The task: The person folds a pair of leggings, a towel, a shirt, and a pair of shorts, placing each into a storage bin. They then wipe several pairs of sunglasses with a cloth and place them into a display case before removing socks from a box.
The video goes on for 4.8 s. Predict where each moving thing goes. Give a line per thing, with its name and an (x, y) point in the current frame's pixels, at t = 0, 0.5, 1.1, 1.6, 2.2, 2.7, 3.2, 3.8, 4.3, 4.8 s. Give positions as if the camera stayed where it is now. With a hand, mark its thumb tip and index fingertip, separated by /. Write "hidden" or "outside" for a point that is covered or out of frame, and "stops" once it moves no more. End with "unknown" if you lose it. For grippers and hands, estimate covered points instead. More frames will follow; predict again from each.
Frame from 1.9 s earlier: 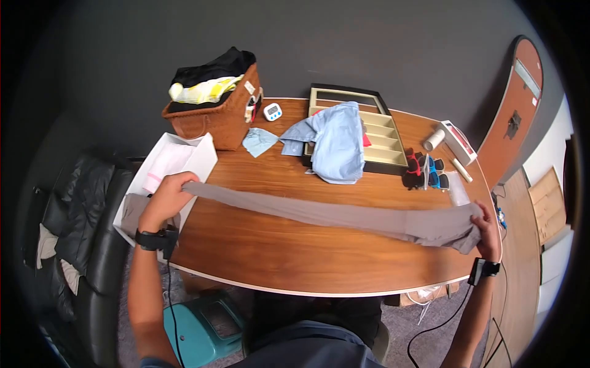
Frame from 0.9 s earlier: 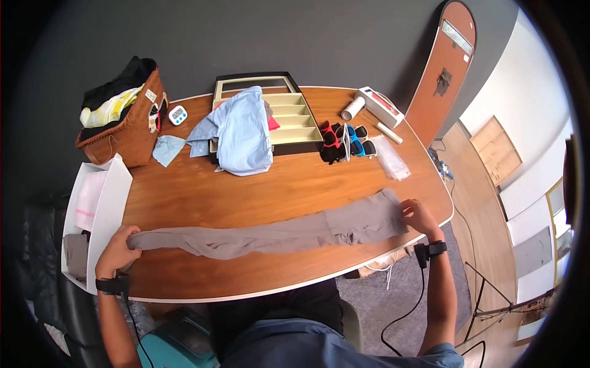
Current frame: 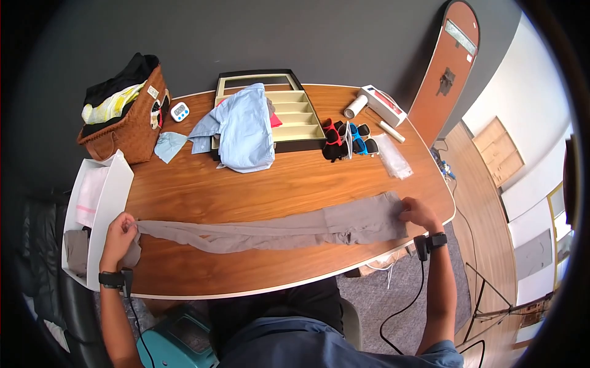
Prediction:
grey sheer leggings: (290, 231) (287, 228) (294, 222) (274, 226) (268, 238) (282, 264) (271, 251) (266, 248) (268, 248) (262, 249)
left hand: (135, 227)/(134, 226) (132, 222)/(130, 221) (132, 257)/(129, 254) (133, 249)/(133, 242) (126, 252)/(126, 248) (147, 235)/(150, 228) (126, 244)/(127, 243) (134, 256)/(133, 255) (139, 250)/(137, 250) (120, 217)/(119, 217)
right hand: (404, 212)/(403, 207) (391, 181)/(393, 179) (412, 237)/(411, 233) (417, 207)/(416, 207) (420, 218)/(421, 216) (392, 194)/(397, 182) (395, 191)/(397, 188) (399, 191)/(402, 181) (401, 194)/(403, 181) (405, 195)/(406, 180)

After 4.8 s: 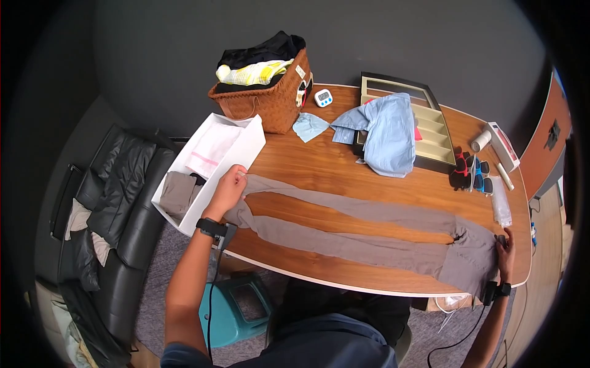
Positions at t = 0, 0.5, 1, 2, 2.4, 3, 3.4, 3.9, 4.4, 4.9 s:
grey sheer leggings: (378, 250) (380, 250) (383, 251) (385, 251) (385, 252) (383, 252) (383, 254) (403, 253) (407, 256) (398, 218)
left hand: (245, 177)/(244, 176) (259, 185)/(262, 183) (257, 187)/(257, 183) (246, 181)/(249, 187) (253, 189)/(252, 183) (248, 180)/(246, 188) (249, 202)/(249, 197) (249, 213)/(249, 210) (242, 188)/(238, 187) (257, 180)/(255, 172)
right hand: (499, 244)/(505, 229) (504, 250)/(509, 236) (506, 246)/(505, 240) (508, 236)/(509, 228) (506, 250)/(513, 238) (506, 249)/(509, 239) (506, 267)/(509, 259) (492, 297)/(497, 281) (520, 261)/(520, 258) (514, 243)/(517, 238)

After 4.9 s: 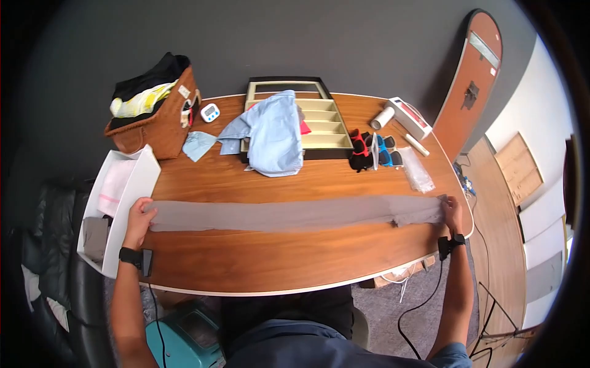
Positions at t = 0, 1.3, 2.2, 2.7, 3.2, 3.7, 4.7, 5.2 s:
grey sheer leggings: (300, 214) (309, 216) (305, 228) (251, 223) (269, 229) (274, 233) (252, 241) (268, 236)
left hand: (157, 210)/(154, 202) (160, 219)/(154, 217) (289, 212)/(296, 210) (208, 194)/(214, 191) (194, 204)/(201, 203) (206, 216)/(205, 212) (200, 226)/(201, 222) (258, 242)/(262, 235)
right hand: (444, 203)/(446, 198) (446, 206)/(446, 204) (312, 198)/(300, 182) (328, 254)/(324, 253) (352, 226)/(342, 216) (361, 232)/(361, 226) (283, 212)/(275, 195) (295, 238)/(303, 216)

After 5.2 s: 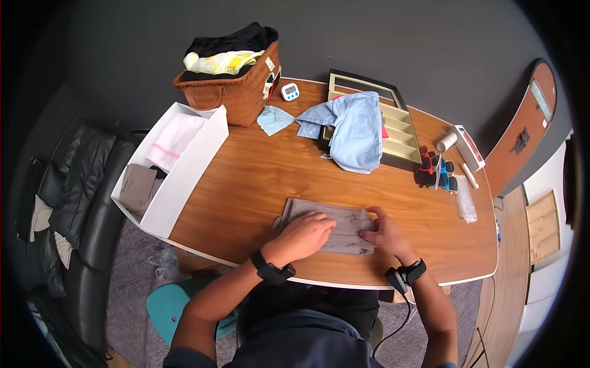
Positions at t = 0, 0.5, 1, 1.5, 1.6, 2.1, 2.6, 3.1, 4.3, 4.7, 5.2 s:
grey sheer leggings: (339, 227) (314, 237) (309, 237) (219, 211) (172, 188) (146, 188) (137, 189) stops
light blue shirt: (352, 131) (352, 131) (352, 131) (352, 131) (352, 131) (352, 131) (352, 131) (354, 128) (335, 216) (349, 218) (385, 216)
left hand: (328, 230)/(332, 225) (296, 207)/(302, 205) (305, 222)/(296, 201) (223, 197)/(228, 182) (173, 173)/(176, 161) (148, 197)/(146, 185) (225, 155)/(224, 143) (342, 144)/(335, 141) (356, 257)/(360, 246) (327, 178)/(336, 155) (362, 165)/(369, 151)
right hand: (360, 235)/(369, 215) (333, 233)/(330, 207) (322, 231)/(325, 221) (293, 226)/(292, 205) (301, 228)/(299, 209) (313, 227)/(309, 214) (349, 223)/(342, 222) (360, 224)/(354, 220) (371, 205)/(359, 207) (372, 213)/(364, 207) (426, 184)/(419, 165)

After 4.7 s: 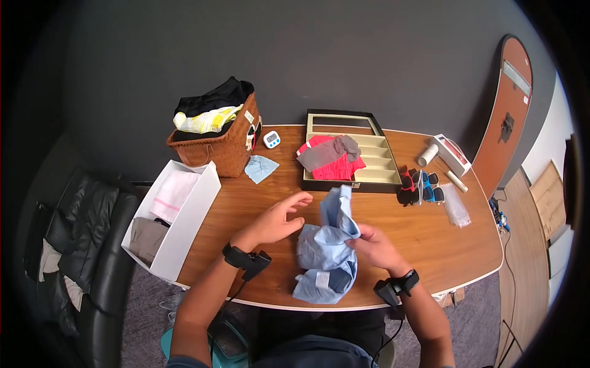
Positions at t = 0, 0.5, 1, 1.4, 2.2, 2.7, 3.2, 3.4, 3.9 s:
light blue shirt: (329, 248) (353, 242) (321, 205) (323, 218) (301, 198) (269, 202) (290, 192) (305, 196) (328, 251)
left hand: (302, 216)/(308, 195) (316, 204)/(323, 191) (295, 165)/(333, 152) (326, 176)/(323, 160) (317, 134)/(294, 135) (230, 109)/(223, 118) (203, 143)/(204, 151) (201, 151)/(202, 156) (269, 230)/(267, 224)
right hand: (347, 241)/(339, 237) (384, 207)/(374, 192) (352, 191)/(345, 176) (340, 187)/(331, 187) (335, 220)/(332, 208) (338, 242)/(336, 235) (411, 217)/(416, 219) (441, 204)/(452, 196) (384, 218)/(383, 209)

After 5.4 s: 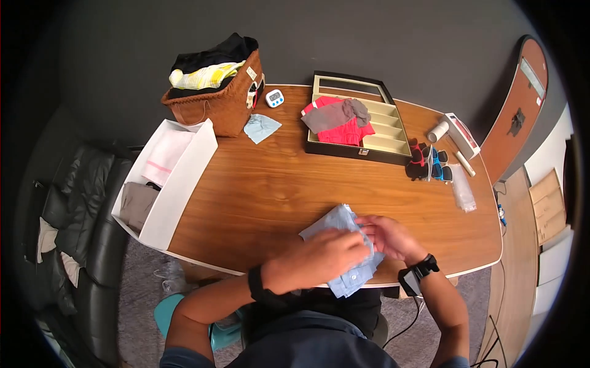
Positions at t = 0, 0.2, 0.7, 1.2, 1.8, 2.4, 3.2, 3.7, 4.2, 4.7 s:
light blue shirt: (348, 250) (340, 244) (342, 255) (340, 240) (141, 179) (132, 203) stops
crumpled grey-brown stockings: (337, 114) (337, 114) (337, 114) (337, 114) (337, 114) (337, 114) (337, 114) (337, 114) (341, 95) (365, 120)
left hand: (354, 263)/(362, 254) (367, 291)/(371, 280) (333, 234)/(328, 217) (322, 226)/(321, 214) (121, 178)/(126, 171) (117, 205)/(96, 188) (221, 203)/(223, 199) (281, 205)/(284, 206) (280, 204)/(283, 207) (299, 184)/(295, 165)
right hand: (372, 218)/(356, 221) (364, 247)/(364, 230) (345, 243)/(342, 225) (347, 231)/(342, 215) (310, 210)/(307, 206) (313, 215)/(310, 212) (312, 213)/(306, 212) (361, 129)/(368, 117) (374, 72)/(369, 73) (372, 88)/(365, 88)

